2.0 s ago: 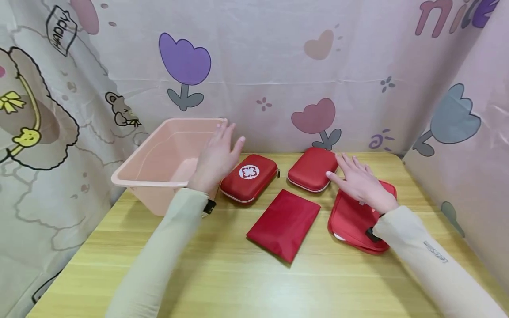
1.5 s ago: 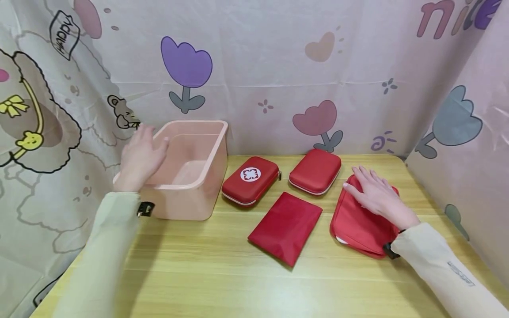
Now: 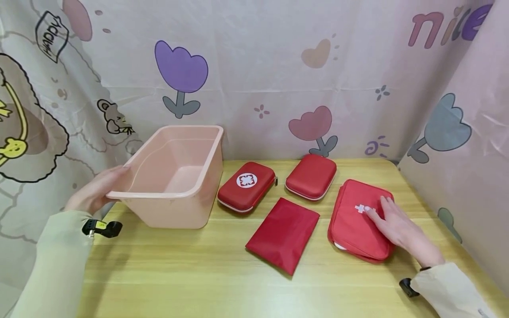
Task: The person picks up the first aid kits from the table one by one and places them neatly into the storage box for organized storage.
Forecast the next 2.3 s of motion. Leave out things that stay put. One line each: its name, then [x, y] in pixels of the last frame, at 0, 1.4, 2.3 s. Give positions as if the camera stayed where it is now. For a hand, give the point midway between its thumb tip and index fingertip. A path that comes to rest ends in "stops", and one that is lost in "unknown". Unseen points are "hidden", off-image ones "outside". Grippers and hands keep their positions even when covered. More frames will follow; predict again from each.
right hand: [372, 204] [377, 210] [367, 214]

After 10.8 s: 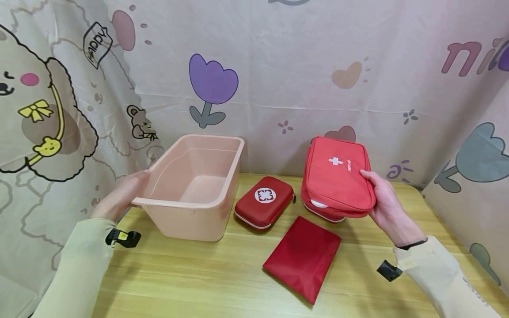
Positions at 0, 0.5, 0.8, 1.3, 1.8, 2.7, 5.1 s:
large red first aid bag with white cross: [339, 176] [336, 174] [332, 173] [326, 168] [317, 167] [310, 165] [272, 156]
right hand: [358, 169] [355, 167] [350, 166] [343, 161] [334, 159] [326, 158] [289, 149]

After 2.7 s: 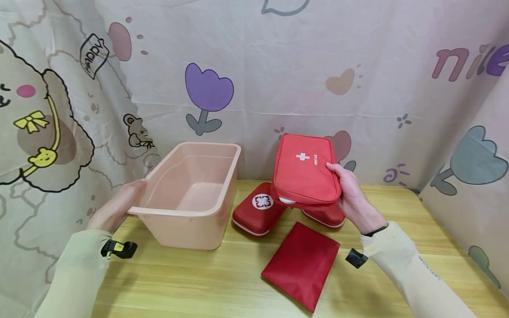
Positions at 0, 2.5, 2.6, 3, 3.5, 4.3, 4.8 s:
large red first aid bag with white cross: [306, 170] [268, 161] [266, 161] [260, 162] [256, 162] [241, 162] [233, 161]
right hand: [322, 162] [285, 154] [282, 154] [276, 154] [270, 154] [256, 154] [248, 152]

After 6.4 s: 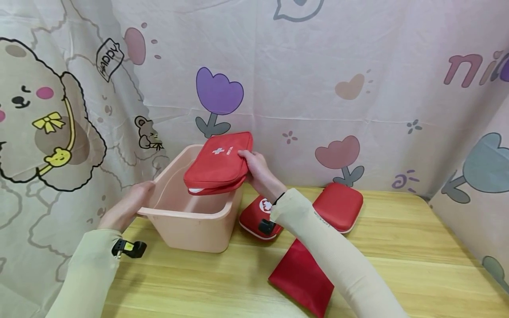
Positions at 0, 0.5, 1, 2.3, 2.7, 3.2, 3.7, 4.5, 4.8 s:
large red first aid bag with white cross: [220, 163] [211, 164] [204, 168] [190, 183] [192, 189] [187, 187] stops
right hand: [234, 151] [225, 150] [216, 151] [195, 164] [192, 172] unknown

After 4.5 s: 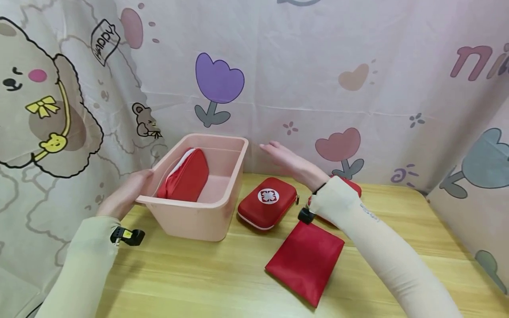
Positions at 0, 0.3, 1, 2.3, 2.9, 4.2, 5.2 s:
plain red hard zip case: [340, 194] [340, 194] [340, 194] [340, 194] [337, 199] [348, 204] [346, 201]
right hand: [258, 144] [279, 155] [325, 175] [347, 196] [342, 195] [347, 196] [342, 199]

